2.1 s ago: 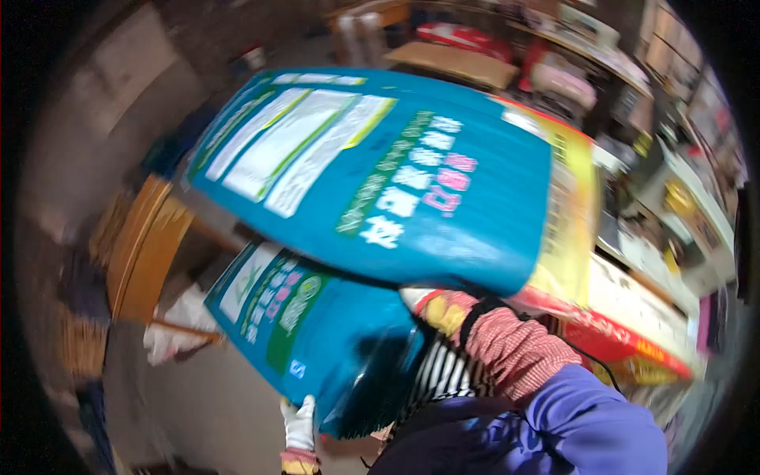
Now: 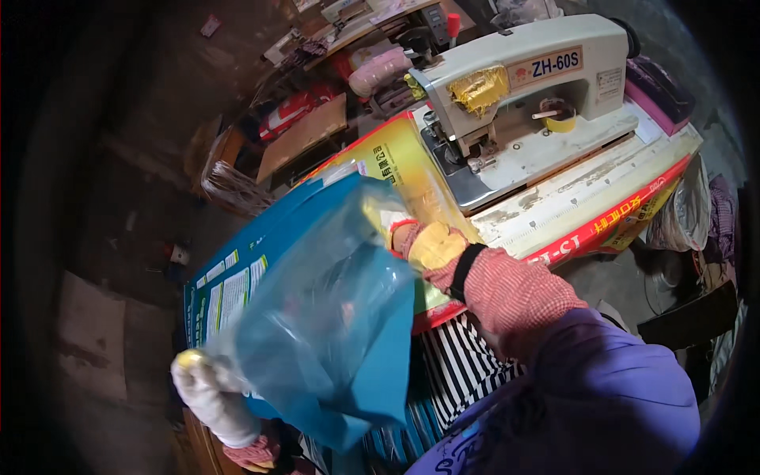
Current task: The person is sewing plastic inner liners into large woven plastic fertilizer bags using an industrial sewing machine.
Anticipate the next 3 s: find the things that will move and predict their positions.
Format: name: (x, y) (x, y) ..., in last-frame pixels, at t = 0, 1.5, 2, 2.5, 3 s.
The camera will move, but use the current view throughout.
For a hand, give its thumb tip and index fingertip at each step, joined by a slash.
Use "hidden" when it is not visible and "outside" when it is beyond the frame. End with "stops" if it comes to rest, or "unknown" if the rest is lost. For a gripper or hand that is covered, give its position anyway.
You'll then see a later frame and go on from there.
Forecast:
teal woven fertilizer bag with clear liner: (303, 315) (309, 307) (354, 303) (350, 309) (370, 338)
left hand: (214, 372)/(198, 347) (299, 119)/(294, 116) (347, 83)/(342, 87) (363, 88)/(358, 90) (397, 140)/(393, 133)
right hand: (358, 193)/(354, 201) (411, 358)/(415, 349) (536, 296)/(533, 279) (481, 262)/(477, 250) (475, 276)/(460, 263)

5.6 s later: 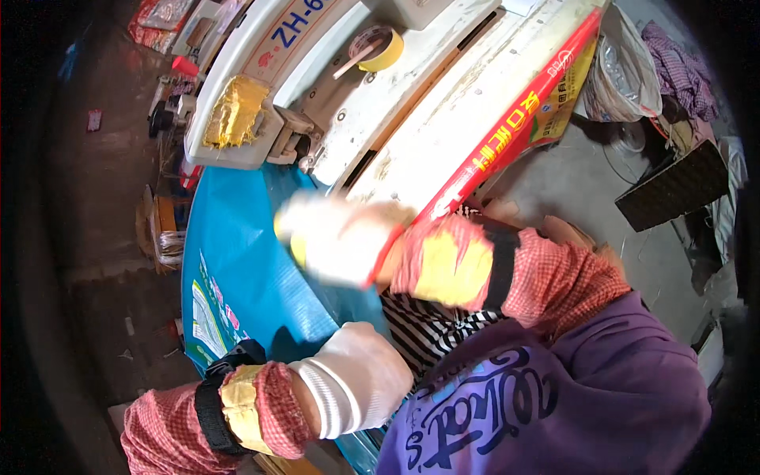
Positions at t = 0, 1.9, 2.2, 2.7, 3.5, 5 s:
teal woven fertilizer bag with clear liner: (255, 267) (254, 240) (220, 213) (230, 235) (195, 265) (231, 348)
left hand: (375, 396)/(367, 396) (383, 359)/(380, 356) (296, 311)/(287, 283) (382, 294)/(374, 293) (208, 378)/(200, 376) (251, 405)/(242, 393)

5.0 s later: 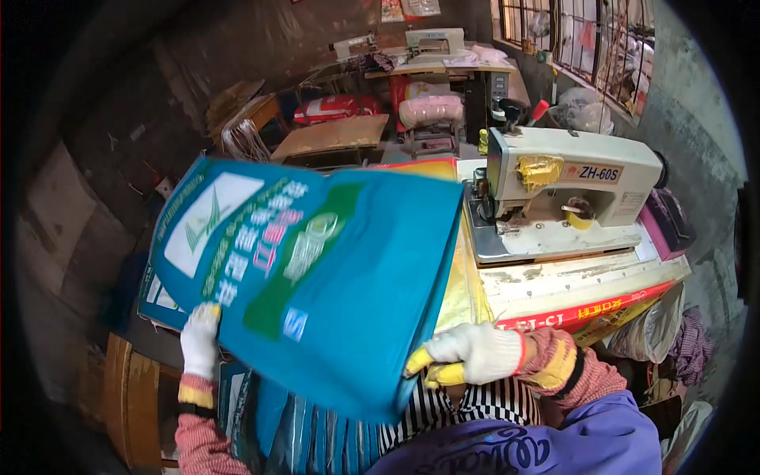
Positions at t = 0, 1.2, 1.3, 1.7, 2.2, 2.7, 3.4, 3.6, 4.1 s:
teal woven fertilizer bag with clear liner: (315, 267) (275, 322) (258, 327) (256, 321) (208, 418) (276, 434) (285, 424) (297, 403) (297, 403)
teal woven fertilizer bag with clear liner: (160, 297) (160, 297) (160, 297) (160, 297) (160, 297) (160, 297) (160, 297) (160, 297) (263, 266)
left hand: (209, 320)/(215, 303) (224, 415)/(237, 406) (228, 424)/(245, 410) (243, 398)/(252, 408) outside outside (282, 466)/(275, 467) (298, 385)/(293, 386) (334, 274)/(331, 282)
right hand: (437, 360)/(422, 351) (405, 272)/(393, 260) (394, 273)/(382, 258) (387, 275)/(374, 255) (254, 331)/(253, 324) (337, 375)/(339, 375) (341, 376)/(343, 376) (354, 386)/(356, 386) (362, 284)/(364, 281)

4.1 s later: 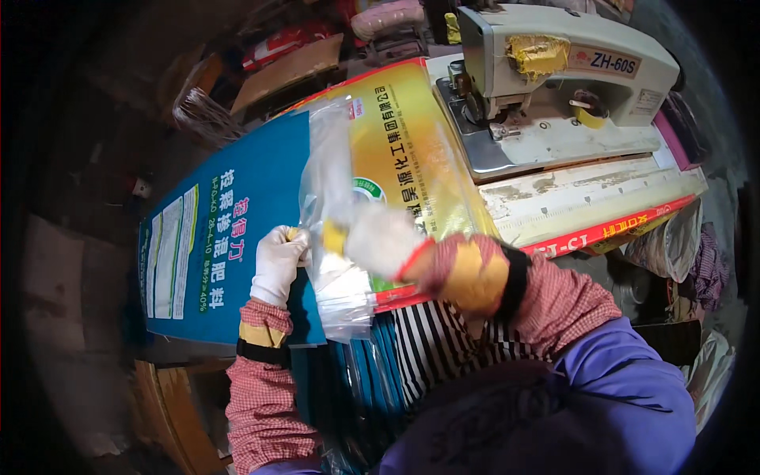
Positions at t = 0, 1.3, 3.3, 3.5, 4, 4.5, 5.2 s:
teal woven fertilizer bag with clear liner: (243, 232) (248, 285) (308, 233) (303, 239) (301, 254) (330, 280) (359, 288)
left hand: (306, 230)/(306, 239) (159, 296)/(147, 279) outside outside (388, 10)/(380, 13) (398, 95)/(396, 91) (427, 121)/(428, 120)
right hand: (337, 238)/(340, 233) (277, 278)/(271, 280) (497, 292)/(494, 288) (525, 232)/(527, 198) (479, 249)/(473, 242) (510, 275)/(490, 255) (541, 293)/(548, 304)

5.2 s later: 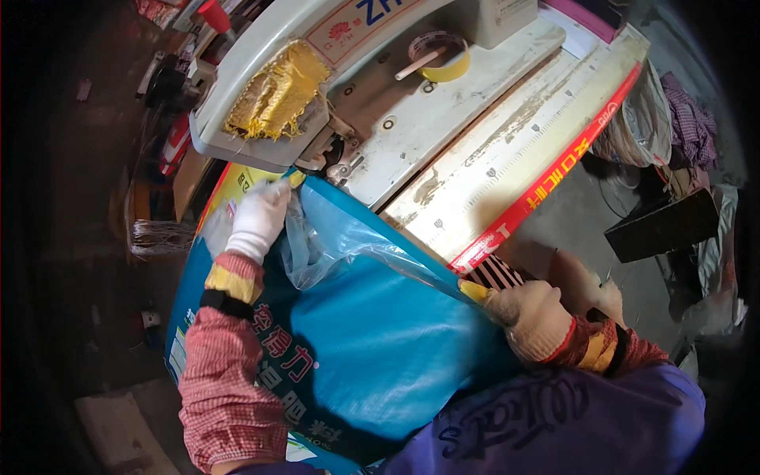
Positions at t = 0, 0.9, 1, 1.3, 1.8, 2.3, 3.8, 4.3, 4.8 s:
teal woven fertilizer bag with clear liner: (344, 338) (329, 306) (259, 230) (251, 246) (275, 282) (269, 294) (275, 315) (238, 226) (227, 250)
left hand: (287, 194)/(289, 189) (319, 233)/(331, 209) (414, 289)/(449, 223) (382, 336)/(333, 325) (408, 428)/(401, 428) (415, 423)/(404, 418) (449, 455)/(432, 456) (323, 364)/(318, 306) (430, 334)/(421, 332)
right hand: (475, 314)/(500, 306) (342, 230)/(331, 224) (343, 193)/(336, 185) (307, 200)/(306, 199) (419, 343)/(413, 327) (360, 255)/(358, 240) (336, 242)/(339, 234) (385, 233)/(377, 248) (336, 225)/(340, 222)

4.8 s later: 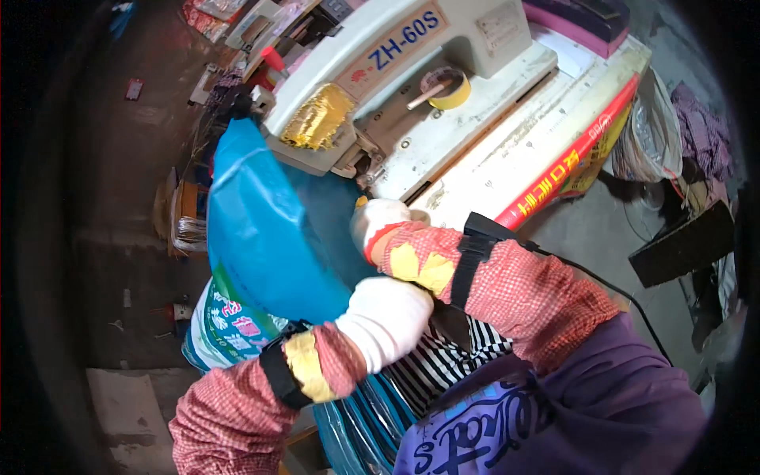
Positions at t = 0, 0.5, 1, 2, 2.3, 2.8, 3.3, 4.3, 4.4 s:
teal woven fertilizer bag with clear liner: (267, 237) (224, 223) (200, 254) (266, 329) (311, 345) (286, 385) (277, 414) (350, 441) (354, 441)
left hand: (418, 317)/(412, 315) (333, 206)/(341, 219) (135, 335)/(106, 328) (251, 406)/(248, 398) (273, 439)/(264, 438) (370, 455)/(350, 449) (278, 472)/outside (425, 468)/(423, 471) (430, 465)/(429, 467)
right hand: (357, 230)/(361, 228) (349, 231)/(341, 201) (293, 286)/(287, 272) (379, 407)/(364, 397) (292, 377)/(285, 373) (317, 280)/(303, 276) (317, 309)/(307, 293) (347, 364)/(351, 357) (348, 363)/(351, 357)

